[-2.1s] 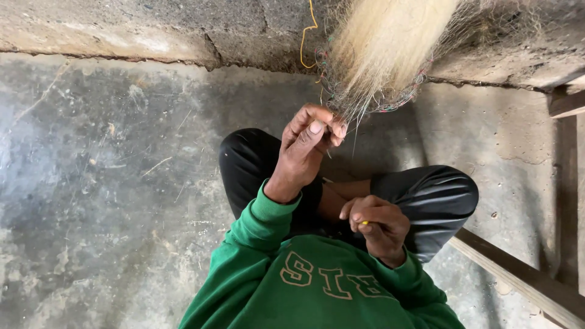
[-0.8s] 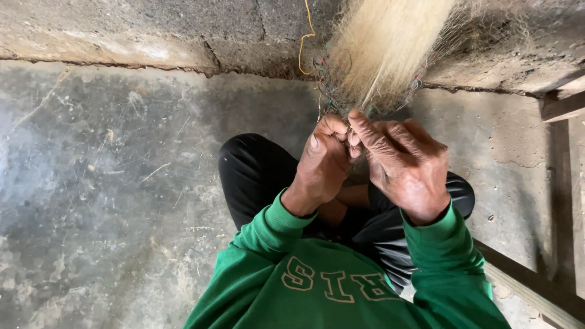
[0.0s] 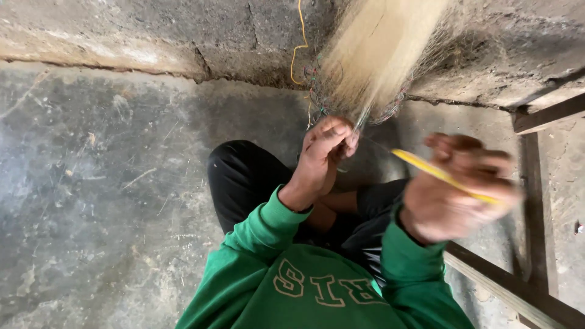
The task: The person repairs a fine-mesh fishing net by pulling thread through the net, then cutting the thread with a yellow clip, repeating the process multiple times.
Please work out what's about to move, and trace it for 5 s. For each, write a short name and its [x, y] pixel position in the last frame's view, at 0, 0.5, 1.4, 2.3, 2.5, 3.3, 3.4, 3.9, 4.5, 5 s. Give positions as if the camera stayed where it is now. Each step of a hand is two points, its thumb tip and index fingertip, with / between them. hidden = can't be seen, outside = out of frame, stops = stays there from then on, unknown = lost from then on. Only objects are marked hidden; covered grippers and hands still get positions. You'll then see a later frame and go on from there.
yellow netting needle: [443, 176] [513, 199] [387, 174] [389, 168] [379, 163] [369, 162] [384, 163] [503, 169] [404, 177] [459, 171]
cream fine-mesh fishing net: [375, 57] [368, 66] [384, 75] [382, 76] [379, 77] [376, 78] [376, 78] [372, 74] [375, 74] [366, 90]
left hand: [346, 131]/[347, 139] [344, 138]/[338, 141] [337, 146]/[337, 137] [332, 158]/[326, 143] [329, 157]/[324, 145] [336, 167]/[332, 153] [334, 164]/[328, 152] [321, 159]/[320, 156] [318, 158]/[316, 153] [316, 156]/[314, 153]
right hand: [473, 178]/[474, 179] [565, 216]/[532, 205] [360, 168]/[356, 147] [356, 175]/[356, 160] [385, 166]/[355, 146] [365, 169]/[354, 161] [390, 172]/[376, 167] [552, 176]/[543, 173] [409, 182]/[394, 174] [481, 167]/[459, 172]

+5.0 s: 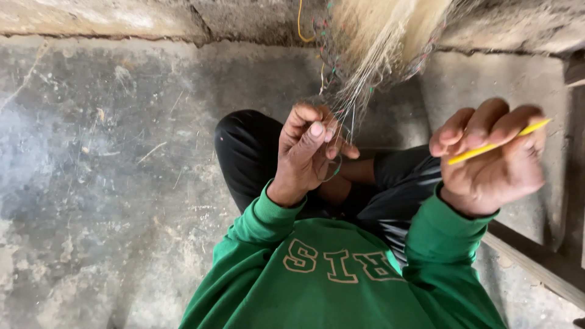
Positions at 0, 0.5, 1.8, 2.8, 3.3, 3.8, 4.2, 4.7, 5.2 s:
yellow netting needle: [496, 143] [532, 125] [375, 150] [380, 129] [413, 110] [499, 153] [374, 132] [405, 114] [401, 120]
cream fine-mesh fishing net: [380, 42] [385, 46] [381, 53] [396, 42] [394, 38] [393, 27] [394, 18] [405, 3] [400, 11]
left hand: [319, 129]/[317, 124] [328, 122]/[323, 118] [330, 121]/[324, 117] [350, 132]/[346, 132] [332, 120]/[327, 119] [327, 124]/[321, 122] [330, 127]/[326, 123] [332, 127]/[330, 122] [320, 116]/[316, 119]
right hand: [527, 138]/[496, 143] [534, 125]/[513, 133] [376, 156]/[375, 146] [386, 116]/[359, 108] [438, 106]/[436, 104] [504, 138]/[498, 137] [374, 131]/[372, 126] [377, 128]/[371, 116] [367, 125]/[371, 128]

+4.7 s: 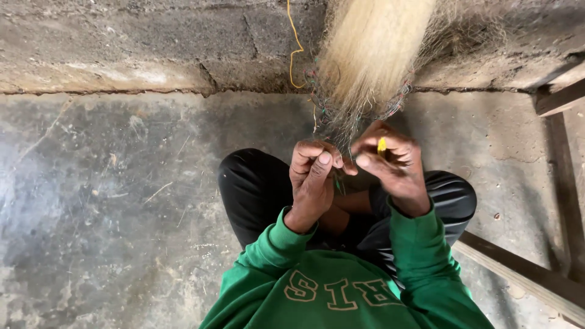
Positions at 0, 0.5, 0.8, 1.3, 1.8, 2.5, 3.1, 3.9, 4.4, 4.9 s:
yellow netting needle: [382, 144] [380, 150] [371, 150] [350, 168] [470, 168] [542, 249] [436, 197] [337, 149] [327, 154] [476, 160]
left hand: [322, 158]/[320, 154] [311, 149]/[309, 152] [307, 148]/[306, 154] [318, 147]/[317, 151] [307, 147]/[305, 147] [328, 162]/[312, 144] [340, 162]/[318, 150] [315, 147]/[319, 137] [318, 130]/[343, 140] [326, 155]/[316, 138]
right hand: [360, 157]/[355, 148] [351, 155]/[356, 158] [363, 162]/[352, 147] [358, 165]/[357, 151] [508, 173]/[500, 154] [526, 247]/[508, 236] [507, 248]/[504, 212] [347, 150]/[340, 147] [333, 150]/[334, 152] [444, 144]/[459, 153]

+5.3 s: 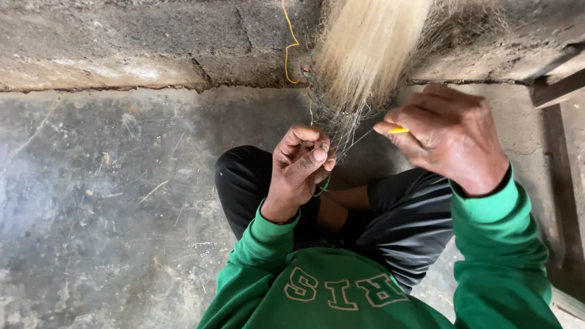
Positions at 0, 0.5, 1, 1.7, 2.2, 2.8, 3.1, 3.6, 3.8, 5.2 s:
yellow netting needle: [399, 131] [406, 128] [369, 197] [360, 170] [338, 158] [341, 155] [347, 161] [370, 234] [422, 262] [385, 156]
cream fine-mesh fishing net: [367, 58] [370, 55] [368, 58] [366, 57] [362, 62] [361, 62] [362, 61] [368, 68] stops
left hand: [322, 153]/[315, 140] [319, 156]/[308, 131] [330, 160]/[313, 129] [330, 177]/[314, 130] [332, 178]/[319, 135] [338, 175]/[324, 137] [333, 154]/[342, 143] [332, 145]/[327, 134] [331, 149]/[323, 133] [327, 155]/[322, 138]
right hand: [372, 126]/[399, 127] [374, 127]/[404, 131] [359, 209]/[340, 191] [359, 175]/[347, 168] [341, 158]/[343, 154] [347, 151]/[350, 155] [342, 158]/[348, 157] [382, 255]/[383, 256] [448, 291]/[447, 289] [364, 160]/[363, 160]

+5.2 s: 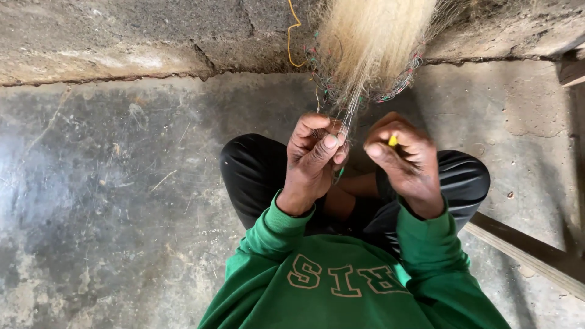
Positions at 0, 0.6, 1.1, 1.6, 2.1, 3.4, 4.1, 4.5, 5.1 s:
yellow netting needle: [393, 141] [450, 130] [352, 131] [362, 122] [372, 128] [362, 156] [338, 145] [420, 242] [367, 202]
cream fine-mesh fishing net: [373, 49] [379, 42] [386, 27] [386, 29] [383, 32] [369, 32] [370, 34] stops
left hand: [332, 141]/[326, 124] [327, 139]/[323, 125] [316, 147]/[327, 129] [303, 135]/[306, 137] [326, 137]/[327, 140] [285, 143]/[325, 125] [297, 127]/[336, 131] [328, 137]/[318, 121] [314, 131]/[306, 122]
right hand: [370, 145]/[369, 145] [423, 141]/[410, 128] [359, 134]/[359, 122] [357, 122]/[361, 112] [368, 125]/[378, 126] [362, 164]/[358, 161] [334, 142]/[339, 137] [406, 240]/[400, 234] [364, 204]/[356, 200]

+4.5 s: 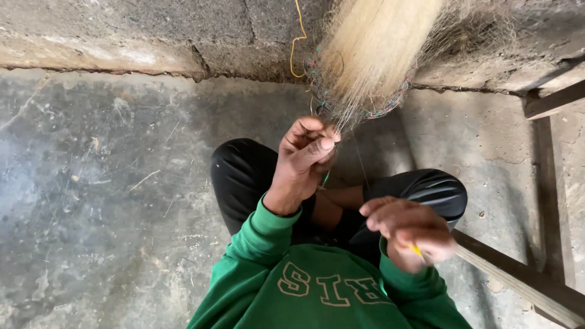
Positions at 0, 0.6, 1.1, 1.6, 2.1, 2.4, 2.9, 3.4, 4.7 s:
yellow netting needle: [417, 250] [364, 211] [358, 220] [348, 225] [307, 274] [340, 168] [342, 149] [345, 128] hidden
left hand: [330, 146]/[322, 129] [317, 139]/[309, 130] [326, 151]/[319, 132] [332, 154]/[319, 144] [342, 142]/[333, 135] [289, 122]/[333, 134] [297, 127]/[338, 133] [299, 114]/[345, 140] [334, 136]/[323, 132]
right hand: [404, 248]/[399, 242] [362, 213]/[353, 208] [355, 222]/[347, 219] [346, 228]/[336, 224] [303, 290]/[298, 285] [358, 177]/[338, 168] [358, 137]/[336, 115] [340, 128]/[337, 125] outside/[571, 208]

